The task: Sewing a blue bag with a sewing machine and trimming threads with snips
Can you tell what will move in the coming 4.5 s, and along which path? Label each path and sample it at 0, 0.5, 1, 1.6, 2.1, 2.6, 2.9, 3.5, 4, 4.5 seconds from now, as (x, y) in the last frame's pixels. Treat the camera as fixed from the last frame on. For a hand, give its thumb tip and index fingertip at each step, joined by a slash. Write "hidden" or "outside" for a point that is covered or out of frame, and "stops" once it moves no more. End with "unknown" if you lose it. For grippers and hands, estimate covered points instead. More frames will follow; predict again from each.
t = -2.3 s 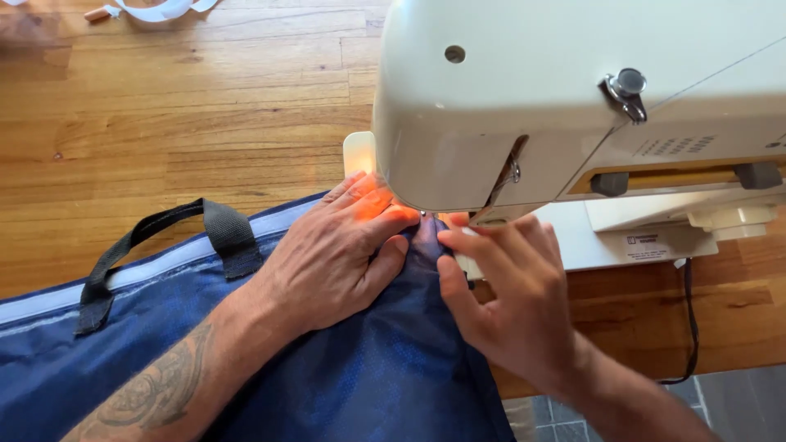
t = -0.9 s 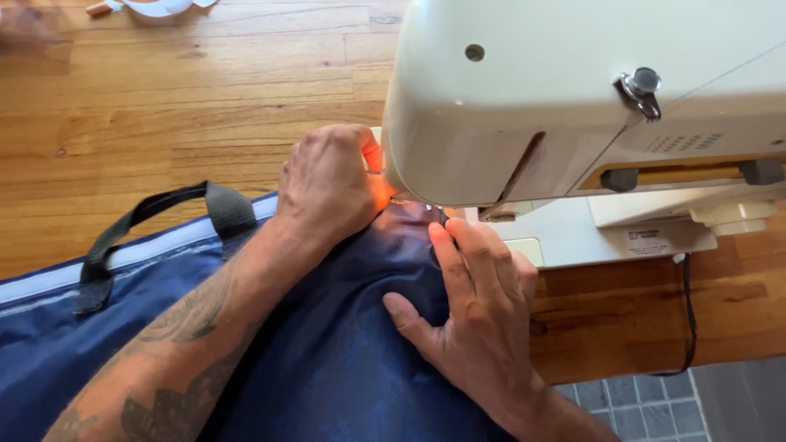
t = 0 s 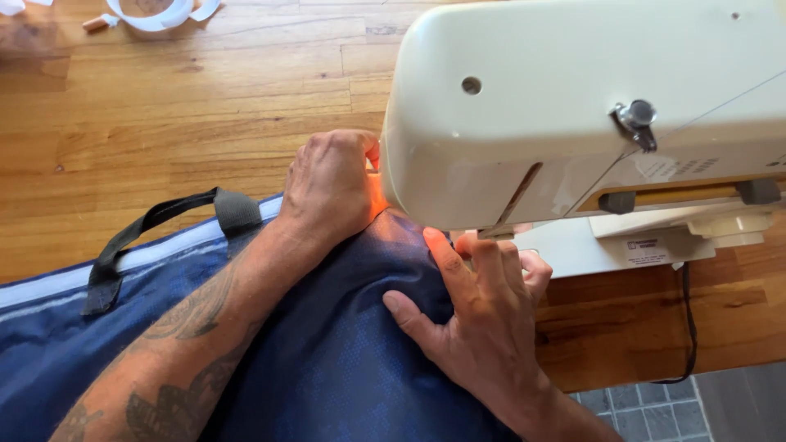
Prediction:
navy blue bag with black handles: (289, 341) (289, 342) (289, 347) (279, 349) (290, 353) (276, 364) (272, 366) (282, 342) (284, 332) (275, 355)
blue-handled thread snips: hidden hidden hidden hidden hidden (532, 345) (504, 333) (454, 252) (461, 257) (468, 261)
left hand: (379, 180)/(374, 181) (380, 181)/(378, 176) (381, 180)/(374, 176) (363, 39)/(489, 166) (390, 181)/(405, 145) (383, 220)/(341, 180) (386, 242)/(351, 219) (387, 237)/(348, 229) (388, 232)/(348, 227) (392, 241)/(363, 228)
right hand: (390, 298)/(429, 235) (387, 297)/(427, 230) (389, 299)/(439, 246) (393, 298)/(442, 247) (391, 305)/(434, 246) (382, 333)/(414, 258) (503, 337)/(502, 311) (460, 267)/(454, 236) (459, 250)/(436, 240) (462, 276)/(469, 245)

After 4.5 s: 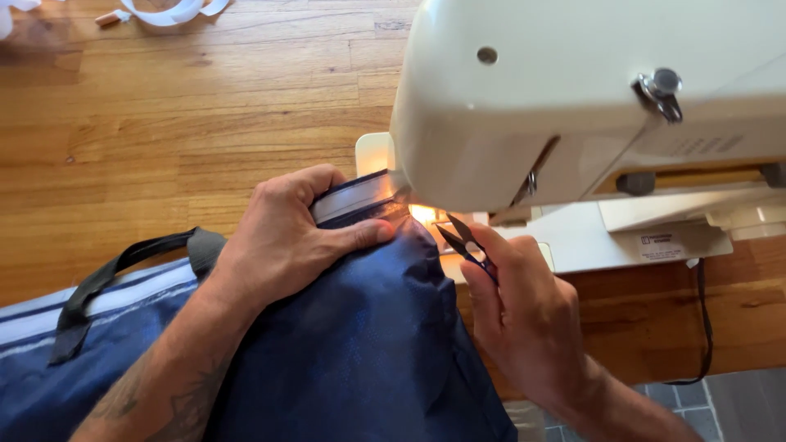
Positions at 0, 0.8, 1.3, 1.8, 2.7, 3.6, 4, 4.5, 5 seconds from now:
navy blue bag with black handles: (276, 344) outside outside outside outside outside outside outside outside
blue-handled thread snips: (474, 250) (544, 404) (586, 417) (525, 420) (556, 376) outside outside outside outside
left hand: (397, 230)/(368, 217) (473, 415)/(473, 362) (488, 367)/(481, 363) (476, 398)/(459, 383) (477, 411)/(463, 414) outside outside outside/(451, 435) outside
right hand: (467, 268)/(475, 235) (500, 387)/(497, 399) (535, 383)/(519, 374) (510, 421)/(516, 380) (534, 390)/(538, 353) outside outside outside/(535, 407) outside/(509, 439)

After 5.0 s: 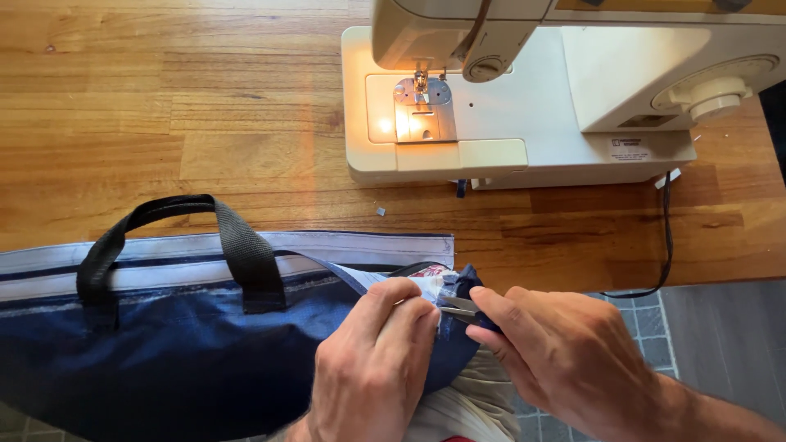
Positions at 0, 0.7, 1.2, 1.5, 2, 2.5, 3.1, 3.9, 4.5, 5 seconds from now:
navy blue bag with black handles: (233, 338) (233, 337) (220, 324) (218, 326) (235, 356) (198, 369) (185, 362) (222, 384) (264, 364) (283, 349)
blue-handled thread snips: (473, 312) (501, 287) (501, 254) (510, 262) (521, 313) (490, 259) (518, 294) (556, 377) (622, 416) outside
left hand: (430, 307)/(430, 310) (405, 297)/(412, 298) (424, 246)/(426, 239) (438, 252)/(451, 245) (460, 438)/outside outside/(434, 419) (418, 321)/(417, 321) (418, 257)/(426, 222) (469, 264)/(479, 241) (475, 261)/(490, 226)
right hand: (477, 335)/(478, 298) (468, 309)/(467, 251) (476, 269)/(463, 270) (486, 275)/(458, 240) (494, 323)/(472, 331) (439, 286)/(445, 296) (470, 302)/(444, 312) (476, 372)/(501, 293) (621, 422)/(537, 386) (604, 361)/(542, 298)

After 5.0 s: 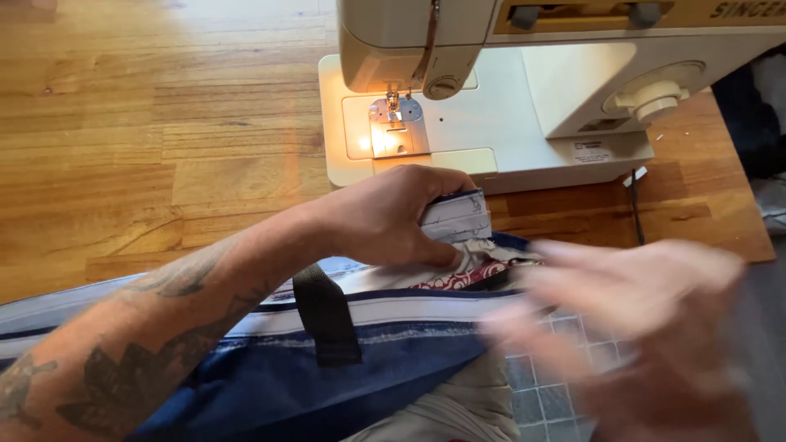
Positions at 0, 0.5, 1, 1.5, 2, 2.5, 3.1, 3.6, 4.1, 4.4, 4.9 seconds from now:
navy blue bag with black handles: (276, 356) (321, 400) (404, 375) (412, 375) (431, 391) (419, 373) (391, 373) (380, 378) (381, 381) (388, 379) (392, 384)
blue-handled thread snips: (617, 421) outside (642, 333) (592, 337) (629, 268) (656, 296) (594, 275) (586, 305) (599, 270) (604, 277) (608, 274)
left hand: (453, 260)/(465, 227) (433, 336)/(463, 304) (508, 294)/(531, 248) (524, 295)/(577, 206) (546, 315)/(518, 274) (499, 280)/(504, 251) (500, 269)/(497, 270) (517, 281)/(511, 206) (507, 289)/(510, 217) (510, 289)/(522, 222) (521, 293)/(544, 234)
right hand: (566, 338)/(503, 283) outside (596, 315)/(565, 281) (570, 290)/(531, 290) (559, 277)/(548, 278) (578, 311)/(571, 259) (539, 287)/(539, 287) (568, 281)/(523, 272) (550, 278)/(528, 275) (547, 313)/(546, 272) (547, 293)/(543, 282)

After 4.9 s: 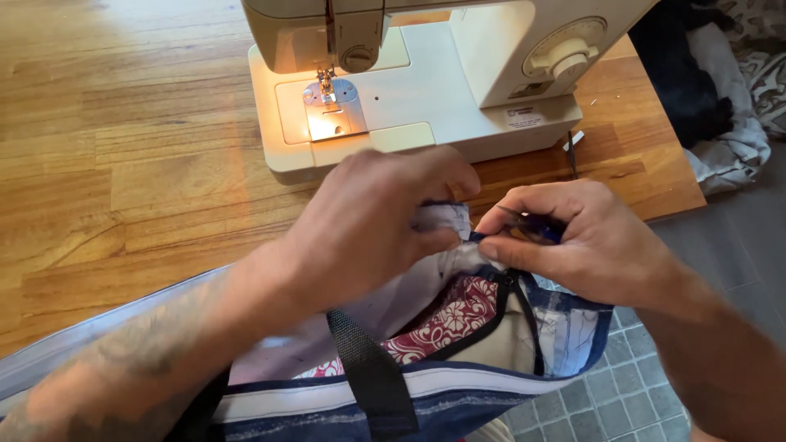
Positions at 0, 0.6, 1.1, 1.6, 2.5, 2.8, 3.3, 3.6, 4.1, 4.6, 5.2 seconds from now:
navy blue bag with black handles: (338, 356) (340, 353) (332, 349) (303, 332) (295, 342) (274, 354) (269, 339) (265, 349) (266, 351) (267, 344) (275, 337)
blue-handled thread snips: (536, 226) (534, 235) (518, 227) (488, 191) (484, 251) (482, 276) (444, 262) (449, 274) (450, 285) (466, 290) (468, 282)
left hand: (455, 253)/(467, 193) (427, 253)/(410, 239) (436, 232)/(436, 215) (434, 196)/(425, 176) (433, 250)/(442, 246) (428, 260)/(431, 250) (434, 279)/(434, 265) (437, 278)/(426, 282) (442, 292)/(434, 285) (435, 301)/(431, 285) (427, 296)/(428, 284)
right hand: (482, 252)/(480, 243) (485, 250)/(479, 244) (469, 246)/(466, 239) (460, 226)/(448, 209) (491, 240)/(471, 171) (470, 296)/(474, 240) (456, 277)/(455, 238) (462, 282)/(458, 260) (463, 293)/(459, 264) (475, 297)/(477, 276) (476, 287)/(481, 273)

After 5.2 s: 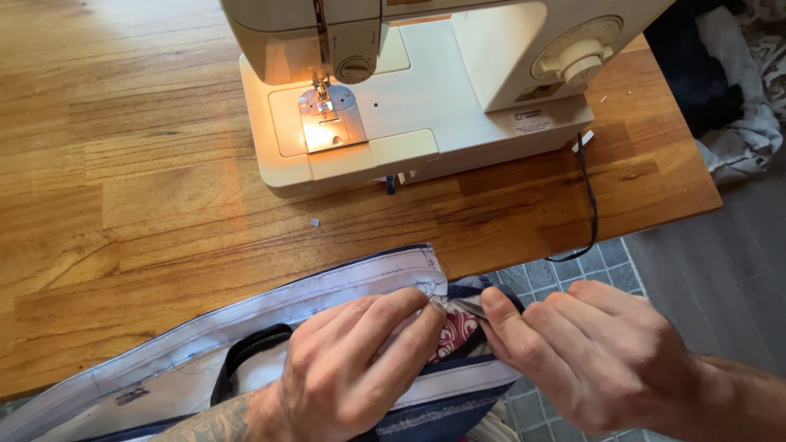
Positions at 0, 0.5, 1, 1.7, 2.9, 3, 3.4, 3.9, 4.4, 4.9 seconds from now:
navy blue bag with black handles: (270, 381) (260, 385) (253, 392) (256, 393) (245, 396) (246, 395) (249, 398) (247, 393) (288, 385) (264, 408)
blue-handled thread snips: (476, 309) (457, 311) (458, 315) (445, 310) (450, 324) (452, 327) (452, 330) (459, 323) (497, 268) (498, 253)
small white fabric scrap: hidden hidden hidden hidden (372, 338) (373, 338) (386, 348) (374, 320) (132, 107) (126, 115)
left hand: (433, 331)/(434, 315) (423, 334)/(431, 320) (423, 337)/(421, 322) (418, 329)/(427, 320) (422, 351)/(434, 337) (421, 349)/(435, 338) (434, 352)/(443, 345) (396, 319)/(398, 322) (262, 173)/(244, 148) (346, 272)/(328, 245)
right hand: (485, 314)/(490, 300) (476, 320)/(472, 300) (477, 325)/(473, 305) (465, 324)/(460, 301) (466, 333)/(461, 311) (467, 331)/(464, 311) (461, 346)/(458, 308) (472, 346)/(466, 307) (466, 291)/(473, 280) (456, 287)/(459, 260)

